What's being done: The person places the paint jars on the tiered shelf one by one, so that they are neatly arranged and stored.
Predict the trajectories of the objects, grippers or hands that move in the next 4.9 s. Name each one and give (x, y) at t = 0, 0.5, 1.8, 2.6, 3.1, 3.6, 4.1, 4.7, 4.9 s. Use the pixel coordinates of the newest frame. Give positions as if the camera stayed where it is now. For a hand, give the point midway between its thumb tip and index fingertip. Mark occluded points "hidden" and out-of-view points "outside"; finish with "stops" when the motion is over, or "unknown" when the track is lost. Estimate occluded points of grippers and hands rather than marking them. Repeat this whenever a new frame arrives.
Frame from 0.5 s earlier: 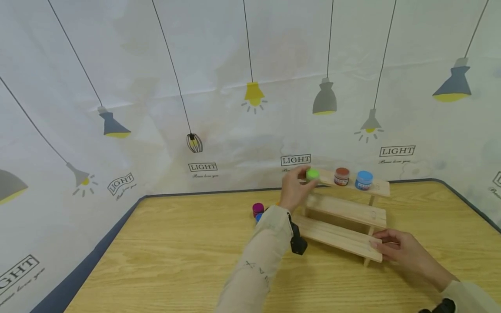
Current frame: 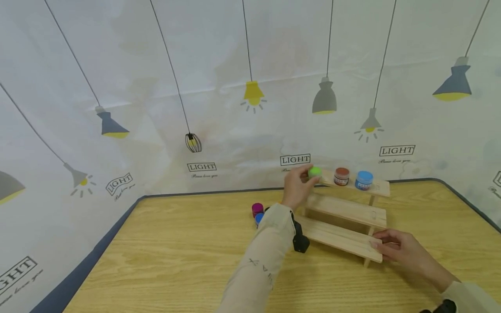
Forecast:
left hand: (314, 170) (315, 169) (306, 168) (268, 192) (261, 200) (258, 201) stops

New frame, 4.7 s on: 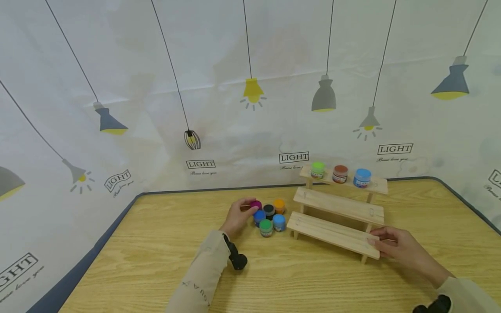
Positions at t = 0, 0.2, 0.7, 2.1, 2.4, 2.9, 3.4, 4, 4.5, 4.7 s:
magenta paint jar: (256, 206) (253, 206) (249, 209) (245, 226) (246, 225) (246, 225) (246, 221) (257, 221) (279, 220) (292, 222)
left hand: (257, 201) (255, 201) (252, 202) (248, 217) (250, 216) (251, 220) (249, 215) (261, 216) (283, 217) (294, 218)

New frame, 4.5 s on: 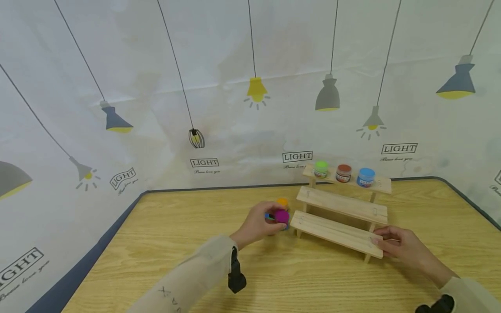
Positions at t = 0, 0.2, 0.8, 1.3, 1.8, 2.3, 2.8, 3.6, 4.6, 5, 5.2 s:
magenta paint jar: (282, 218) (295, 220) (334, 209) (351, 206) (355, 205) (357, 204) stops
left hand: (286, 216) (297, 217) (335, 207) (351, 202) (355, 201) (357, 200) (359, 199) (358, 198) (300, 200) (274, 203) (265, 203)

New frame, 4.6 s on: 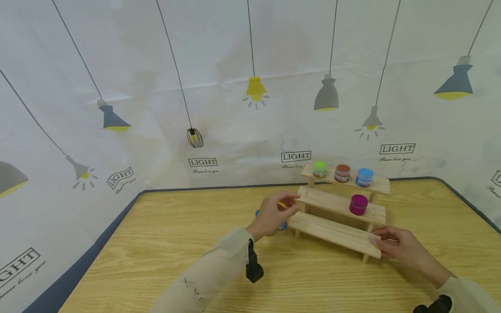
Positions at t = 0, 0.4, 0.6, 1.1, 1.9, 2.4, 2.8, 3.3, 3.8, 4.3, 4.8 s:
dark blue paint jar: (258, 213) (258, 213) (258, 213) (258, 213) (261, 215) (260, 215) (257, 219) (251, 222) stops
left hand: (299, 200) (272, 203) (264, 203) (259, 206) (262, 208) (261, 208) (259, 210) (255, 214) stops

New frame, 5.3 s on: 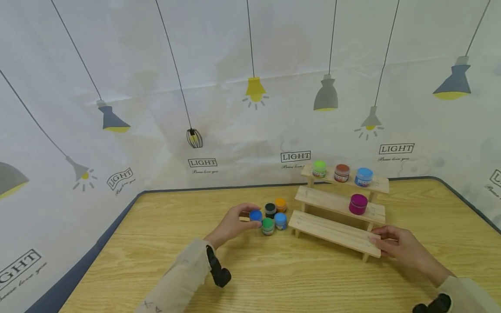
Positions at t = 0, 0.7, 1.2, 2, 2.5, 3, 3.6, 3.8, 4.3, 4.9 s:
dark blue paint jar: (256, 217) (288, 224) (313, 215) (334, 200) (335, 199) stops
left hand: (261, 213) (292, 219) (316, 212) (336, 196) (336, 194) (338, 194) (340, 194) (340, 194) (336, 193) (302, 195)

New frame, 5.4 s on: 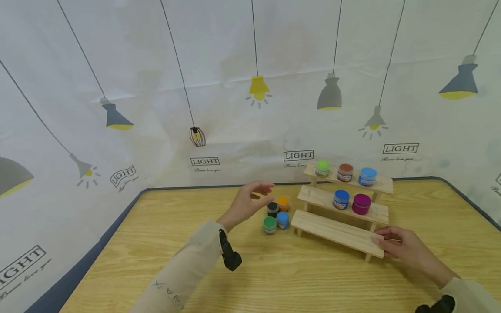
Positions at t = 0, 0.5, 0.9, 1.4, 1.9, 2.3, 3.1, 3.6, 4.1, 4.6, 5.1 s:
dark green lidded paint jar: (269, 225) (269, 225) (270, 225) (270, 225) (268, 226) (265, 228) (265, 229) (265, 228) (272, 220) (297, 205) (308, 194)
left hand: (274, 191) (271, 211) (272, 218) (274, 219) (271, 221) (270, 222) (269, 224) (269, 223) (277, 216) (300, 202) (309, 190)

